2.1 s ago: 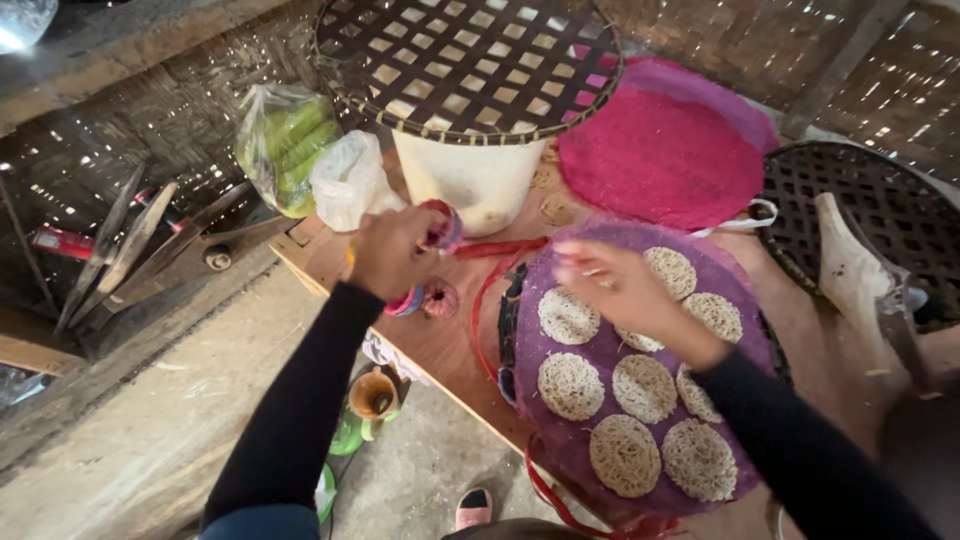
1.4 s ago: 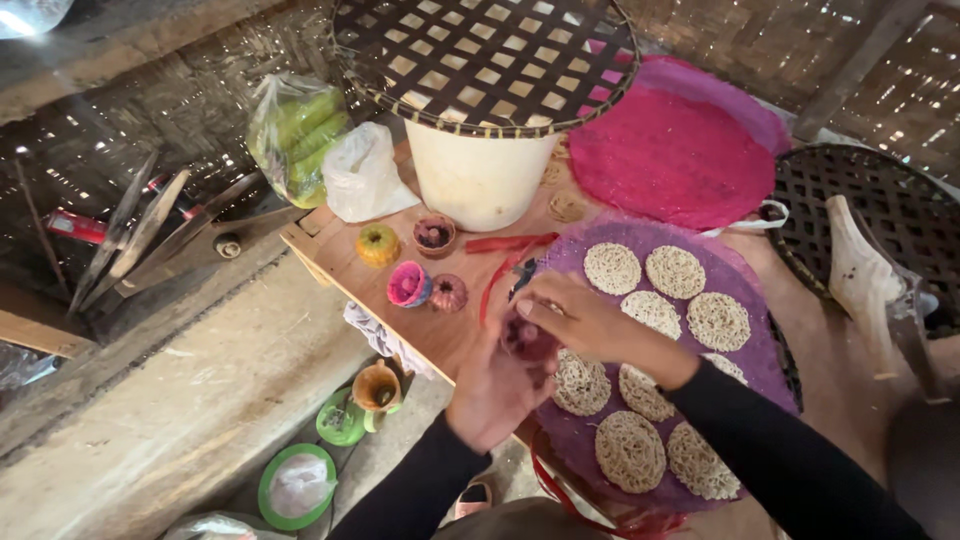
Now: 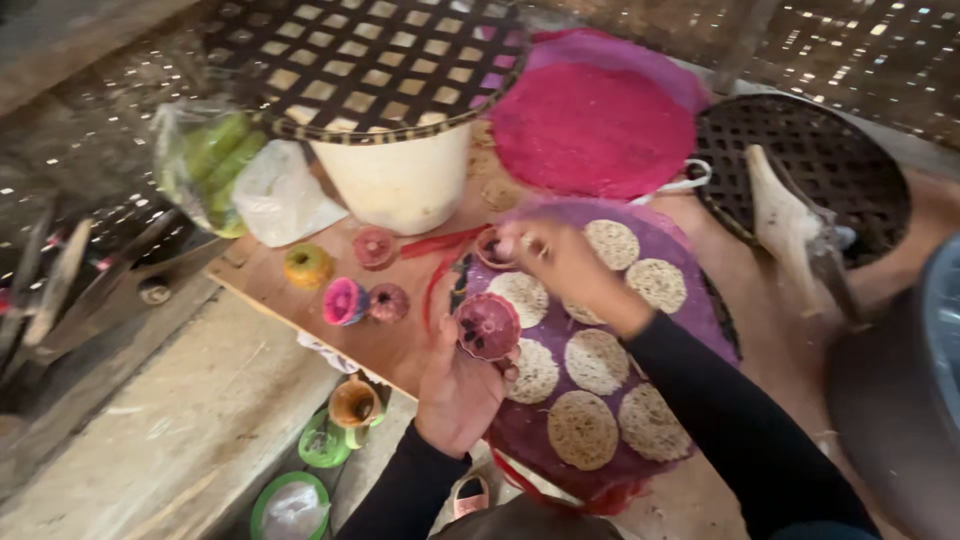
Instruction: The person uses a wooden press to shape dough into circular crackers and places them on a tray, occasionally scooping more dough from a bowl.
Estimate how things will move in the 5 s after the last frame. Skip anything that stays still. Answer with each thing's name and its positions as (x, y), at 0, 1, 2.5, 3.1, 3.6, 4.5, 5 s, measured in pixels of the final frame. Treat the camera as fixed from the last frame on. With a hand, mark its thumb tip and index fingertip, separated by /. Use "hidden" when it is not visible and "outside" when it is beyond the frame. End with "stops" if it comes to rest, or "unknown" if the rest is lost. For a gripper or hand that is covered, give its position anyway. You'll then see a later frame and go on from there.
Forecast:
red plastic mold: (487, 326) (668, 234) stops
blue plastic mold: hidden (614, 313) (712, 388) stops
red plastic mold: hidden hidden (566, 391) (531, 424) (531, 424) (531, 424) hidden
round woven bamboo tray: (365, 52) (365, 52) (365, 52) (365, 52) (368, 58) (622, 326) (598, 344)
left hand: (443, 322)/(480, 293) (582, 291)/(633, 306) (468, 336)/(457, 308) (391, 313)/(390, 297) (324, 243)/(334, 227) (473, 311)/(473, 310) (470, 318)/(455, 303)
right hand: (513, 253)/(514, 240) (708, 228)/(711, 219) (581, 373)/(570, 361) (519, 204)/(512, 196) (520, 42)/(511, 49) (773, 369)/(775, 336) (762, 289)/(772, 279)

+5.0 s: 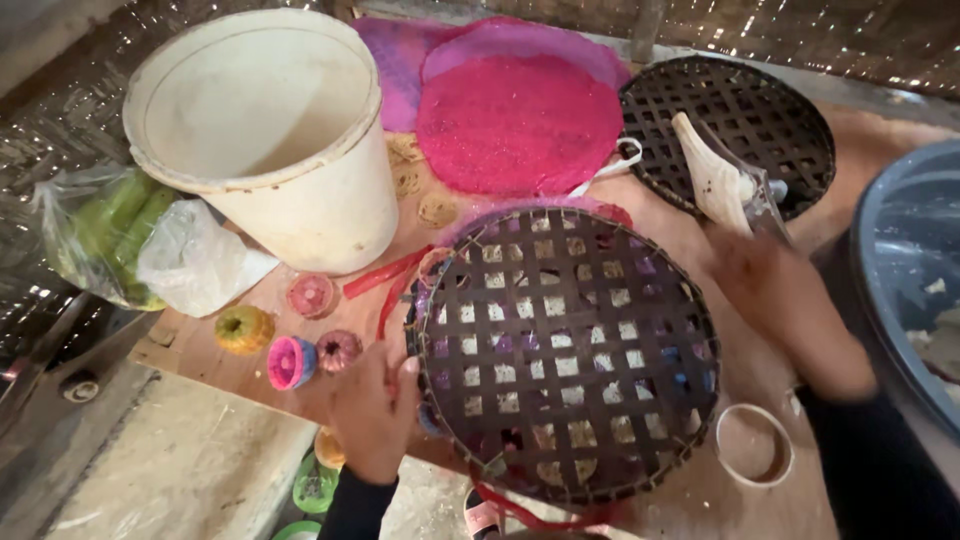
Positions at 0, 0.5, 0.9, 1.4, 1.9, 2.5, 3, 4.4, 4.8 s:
round dark pink mesh sheet: (518, 125) (506, 124) (541, 155) (581, 335) (550, 342) stops
white plastic ring: (753, 444) (753, 444) (753, 444) (753, 444) (740, 450) (548, 420) stops
light wooden press plunger with handles: (717, 180) (717, 180) (717, 180) (717, 180) (717, 180) (717, 180) (744, 149) (574, 387) (605, 389)
dark wooden press base with metal barrel: (765, 198) (765, 198) (765, 198) (765, 198) (765, 198) (765, 198) hidden (562, 396) (598, 405)
left hand: (413, 364)/(394, 351) (357, 412)/(334, 406) (393, 400)/(361, 383) (559, 466)/(547, 423) (515, 430)/(504, 405) (419, 425)/(404, 404) (428, 397)/(392, 340) (359, 282)/(389, 313) (397, 294)/(424, 312)
right hand: (704, 266)/(712, 253) (572, 174)/(569, 168) (619, 213)/(620, 213) (628, 499)/(603, 461) (751, 503)/(746, 470) (635, 349)/(647, 315) (729, 233)/(756, 211) (647, 393)/(650, 446) (680, 394)/(711, 462)

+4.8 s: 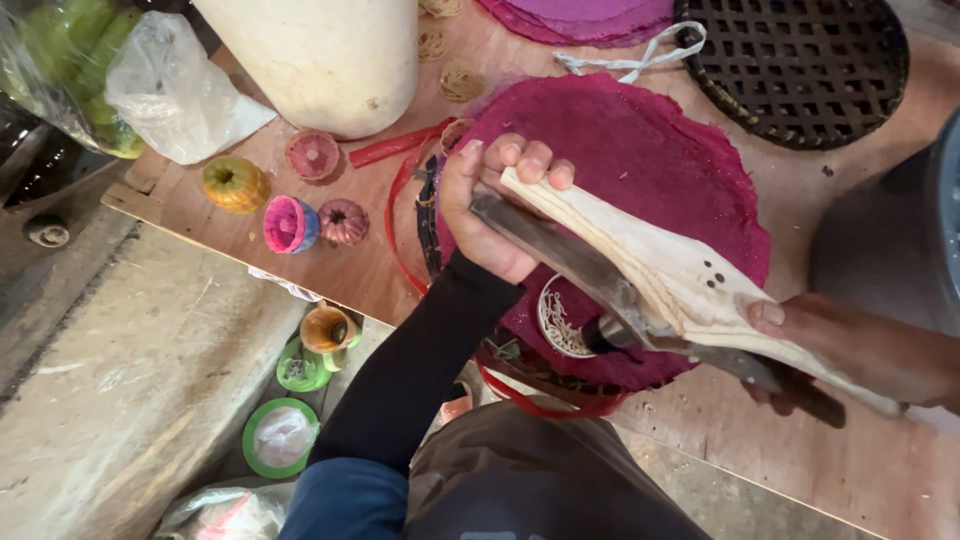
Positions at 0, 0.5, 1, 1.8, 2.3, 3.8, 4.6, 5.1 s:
white plastic ring: (576, 316) (576, 316) (576, 316) (576, 316) (629, 316) hidden (681, 320) (681, 320)
light wooden press plunger with handles: (682, 282) (624, 267) (638, 272) (635, 228) (620, 229) outside outside hidden
dark wooden press base with metal barrel: (630, 312) (569, 284) (587, 294) (462, 200) (461, 214) (758, 321) (705, 358) (794, 398)
left hand: (468, 143)/(504, 165) (410, 122)/(445, 158) (430, 138)/(456, 165) (633, 291)/(619, 225) (617, 286)/(602, 228) (768, 382)/(789, 335) (815, 353)/(804, 304) (906, 378)/(911, 332)
right hand: (744, 303)/(754, 372) (674, 299)/(712, 355) (694, 306)/(731, 354) (629, 350)/(627, 268) (628, 369)/(639, 275) outside outside (863, 316)/(854, 276)

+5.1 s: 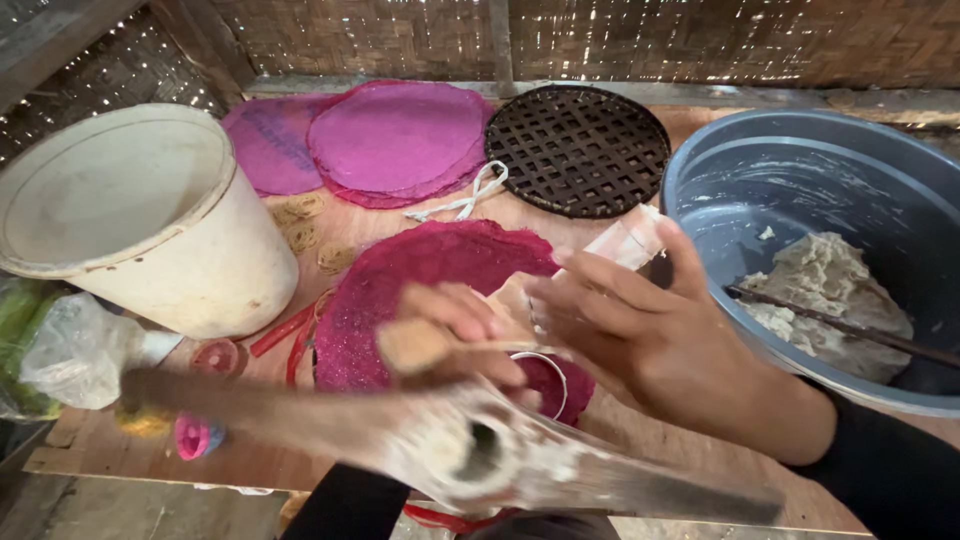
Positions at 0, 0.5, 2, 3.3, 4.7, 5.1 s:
light wooden press plunger with handles: (518, 315) (568, 385) (492, 285) (497, 190) (407, 188) (396, 175)
dark wooden press base with metal barrel: (473, 447) (376, 310) (518, 414) (564, 254) (496, 216) (480, 202)
long dark wooden spatula: (847, 326) (847, 326) (932, 222) (818, 247) (596, 240) (650, 286)
scoop of pale dough: hidden hidden hidden (709, 218) (549, 169) (593, 222)
left hand: (552, 401)/(510, 374) (439, 309)/(437, 281) (479, 394)/(468, 347) (551, 210)/(501, 197) (487, 184)/(424, 197) (496, 192)/(437, 172)
right hand: (574, 354)/(550, 329) (674, 352)/(646, 341) (888, 234)/(906, 248) (851, 275)/(838, 259) (620, 298)/(618, 255) (705, 342)/(697, 310)

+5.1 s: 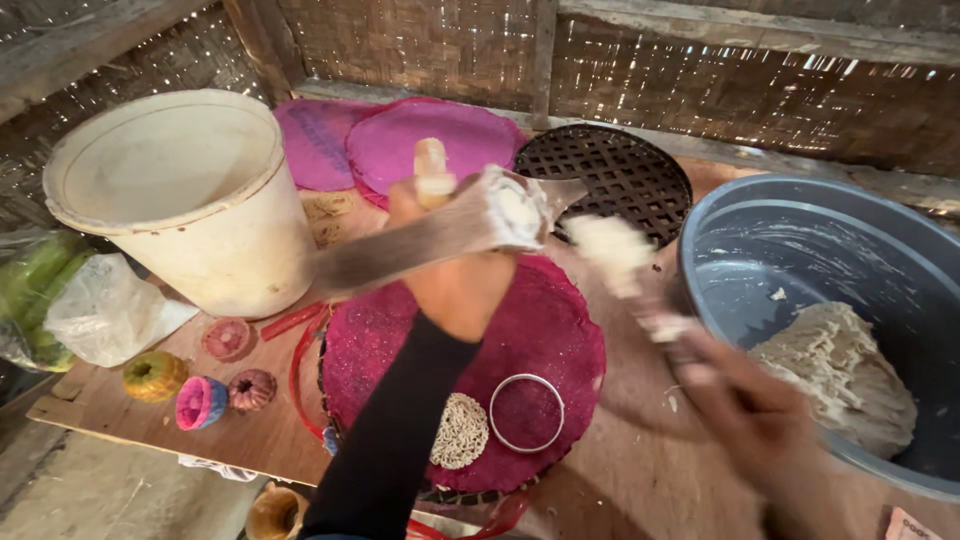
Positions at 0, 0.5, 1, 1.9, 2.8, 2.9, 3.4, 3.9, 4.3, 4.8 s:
light wooden press plunger with handles: (432, 172) (569, 360) (734, 330) (668, 353) (589, 363) (600, 366) (576, 357) (569, 368) (617, 349) (460, 303)
dark wooden press base with metal barrel: (507, 210) (398, 231) (492, 327) (574, 363) (543, 391) (556, 395) (534, 373) (532, 387) (565, 359) (409, 346)
long dark wooden spatula: (657, 318) (826, 377) stops
left hand: (523, 202)/(472, 175) (496, 250)/(484, 194) (519, 344)/(494, 306) (534, 399)/(562, 301) (405, 252)/(431, 261) (413, 258)/(439, 266) (416, 250)/(436, 261) (415, 262)/(436, 269) (367, 224)/(458, 193) (487, 363)/(467, 321)
right hand: (705, 380)/(701, 347) (741, 357)/(754, 327) (768, 378)/(703, 294) (717, 402)/(683, 420) (652, 379)/(638, 416) (662, 378)/(655, 417) (631, 383)/(655, 422) (621, 389)/(654, 436) (653, 384)/(649, 399) (552, 432)/(564, 376)

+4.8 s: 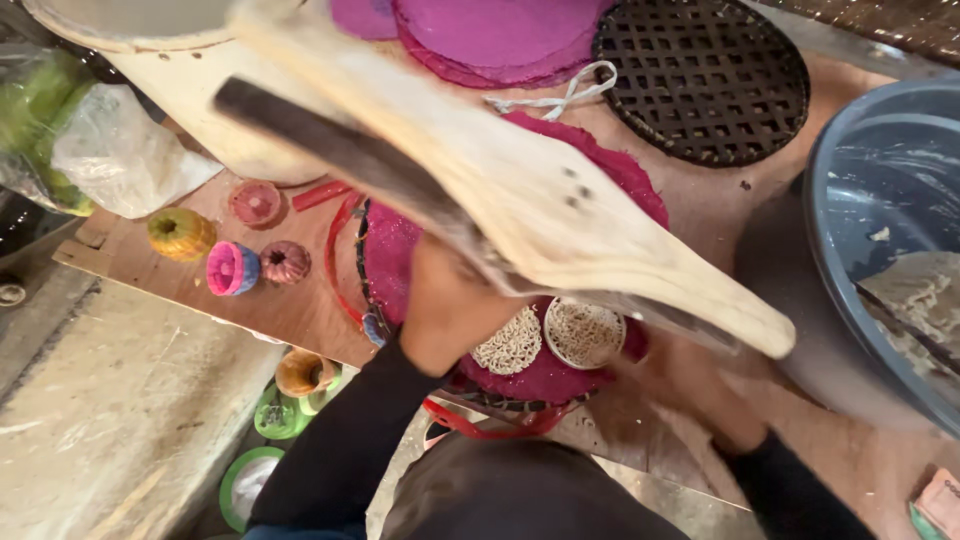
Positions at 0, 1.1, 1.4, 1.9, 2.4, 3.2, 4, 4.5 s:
white plastic ring: (583, 330) hidden hidden (418, 267) stops
light wooden press plunger with handles: (540, 202) (323, 211) (444, 194) (456, 213) (459, 216) (432, 214) (465, 202) (361, 187)
dark wooden press base with metal barrel: (473, 247) (279, 269) (383, 234) (418, 251) (426, 252) (395, 243) (383, 209) (269, 210)
left hand: (564, 279)/(544, 226) (368, 271)/(333, 221) (426, 258)/(392, 203) (175, 101)/(243, 148) (216, 135)/(247, 165) (191, 140)/(223, 179) (398, 264)/(400, 179) (399, 224)/(379, 184)
right hand: (601, 354)/(618, 297) (422, 291)/(405, 279) (535, 242)/(488, 253) (534, 215)/(528, 272) (521, 221)/(548, 276) (486, 227)/(549, 265) (510, 219)/(517, 255) (424, 310)/(419, 232)

